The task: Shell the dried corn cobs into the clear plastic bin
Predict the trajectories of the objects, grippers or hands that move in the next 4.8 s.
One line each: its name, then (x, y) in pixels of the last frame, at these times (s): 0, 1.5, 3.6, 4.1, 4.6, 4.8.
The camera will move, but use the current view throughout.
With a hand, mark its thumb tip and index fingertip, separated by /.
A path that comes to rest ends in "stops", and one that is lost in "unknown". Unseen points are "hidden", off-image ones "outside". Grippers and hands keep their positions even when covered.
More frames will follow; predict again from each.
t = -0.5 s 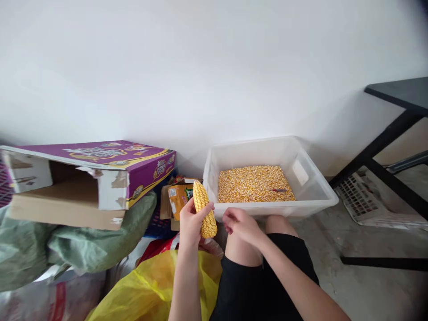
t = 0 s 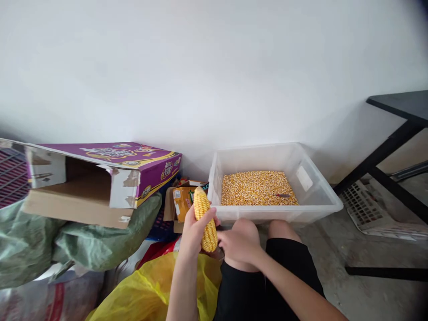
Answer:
yellow dried corn cob: (205, 220) (213, 220) (176, 250) (229, 173) (244, 170) (242, 168)
small red-handled screwdriver: (282, 195) (282, 195) (282, 195) (282, 195) (284, 193) (280, 178)
left hand: (215, 209)/(212, 205) (218, 221)/(222, 209) (186, 247)/(179, 231) (224, 159)/(228, 160) (243, 157)/(246, 162) (240, 154)/(244, 160)
right hand: (222, 247)/(217, 247) (235, 206)/(231, 206) (207, 269)/(206, 256) (269, 184)/(267, 186) (279, 195)/(278, 193) (274, 180)/(275, 183)

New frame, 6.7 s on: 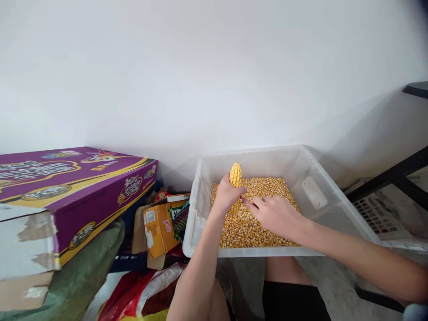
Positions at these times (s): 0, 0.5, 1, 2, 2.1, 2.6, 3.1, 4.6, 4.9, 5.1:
small red-handled screwdriver: (245, 199) (245, 200) (244, 201) (252, 201) (252, 201) (252, 203) (251, 204) hidden hidden (258, 198)
left hand: (244, 190)/(237, 180) (245, 190)/(239, 183) (246, 189)/(239, 185) (240, 182)/(237, 184) (240, 184)/(238, 186) (243, 184)/(240, 187) stops
right hand: (260, 208)/(245, 200) (260, 208)/(244, 200) (256, 209)/(245, 202) (253, 204)/(250, 209) (255, 206)/(247, 201) (250, 204)/(251, 213) (251, 201)/(246, 209) unknown

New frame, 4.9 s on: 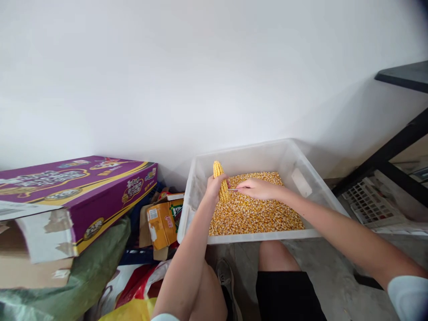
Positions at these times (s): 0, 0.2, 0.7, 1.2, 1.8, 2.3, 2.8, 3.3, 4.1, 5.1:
left hand: (229, 177)/(226, 178) (230, 177)/(227, 179) (233, 180)/(230, 181) (232, 180)/(228, 180) (233, 181)/(230, 180) (235, 180)/(231, 181) (237, 183)/(232, 183) (237, 184)/(233, 184) (232, 185)/(229, 185) (235, 190)/(232, 190)

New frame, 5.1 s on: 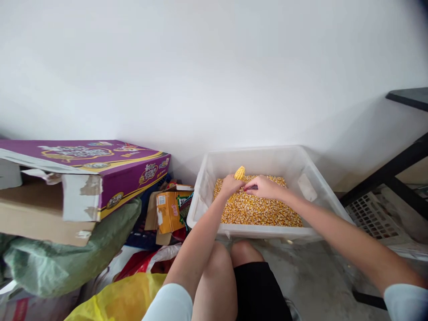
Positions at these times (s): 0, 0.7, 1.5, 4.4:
left hand: (243, 185)/(240, 185) (243, 184)/(240, 185) (238, 165)/(239, 172) (230, 159)/(242, 170)
right hand: (248, 193)/(243, 193) (249, 193)/(246, 197) (242, 183)/(246, 184) (248, 186)/(246, 186)

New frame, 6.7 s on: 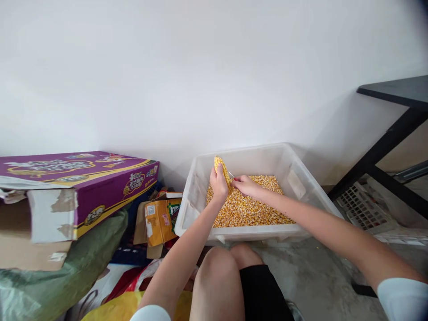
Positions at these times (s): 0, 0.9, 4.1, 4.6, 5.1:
yellow dried corn cob: (223, 175) (226, 171) (248, 178) (235, 179) (224, 175)
small red-handled screwdriver: (236, 179) (239, 177) (278, 214) stops
left hand: (219, 164)/(222, 172) (231, 169)/(227, 174) (256, 180)/(247, 182) (230, 161)/(237, 170) (215, 159)/(226, 165)
right hand: (231, 184)/(235, 187) (230, 184)/(234, 184) (321, 245)/(322, 249) (278, 183)/(279, 184) (231, 162)/(232, 162)

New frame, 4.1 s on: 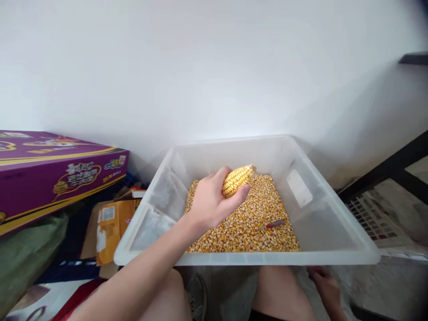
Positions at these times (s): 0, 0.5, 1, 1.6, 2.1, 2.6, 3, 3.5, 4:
yellow dried corn cob: (235, 181) (216, 181) (202, 174) (195, 170) (196, 167) (196, 164) (196, 161) (201, 161) (202, 159)
small red-handled screwdriver: (273, 225) (273, 225) (273, 225) (273, 225) (270, 225) (278, 194) (260, 155) (243, 162) (240, 164)
left hand: (247, 185)/(233, 187) (209, 153)/(221, 168) (189, 149)/(205, 159) (182, 141)/(198, 157) (174, 145)/(194, 153) unknown
right hand: (324, 268)/(325, 273) (281, 192)/(282, 192) (212, 154)/(215, 156) (191, 169)/(198, 164) (235, 203)/(247, 200) (259, 194)/(265, 192) (249, 153)/(245, 159) (232, 160)/(232, 171) (231, 161)/(239, 177)

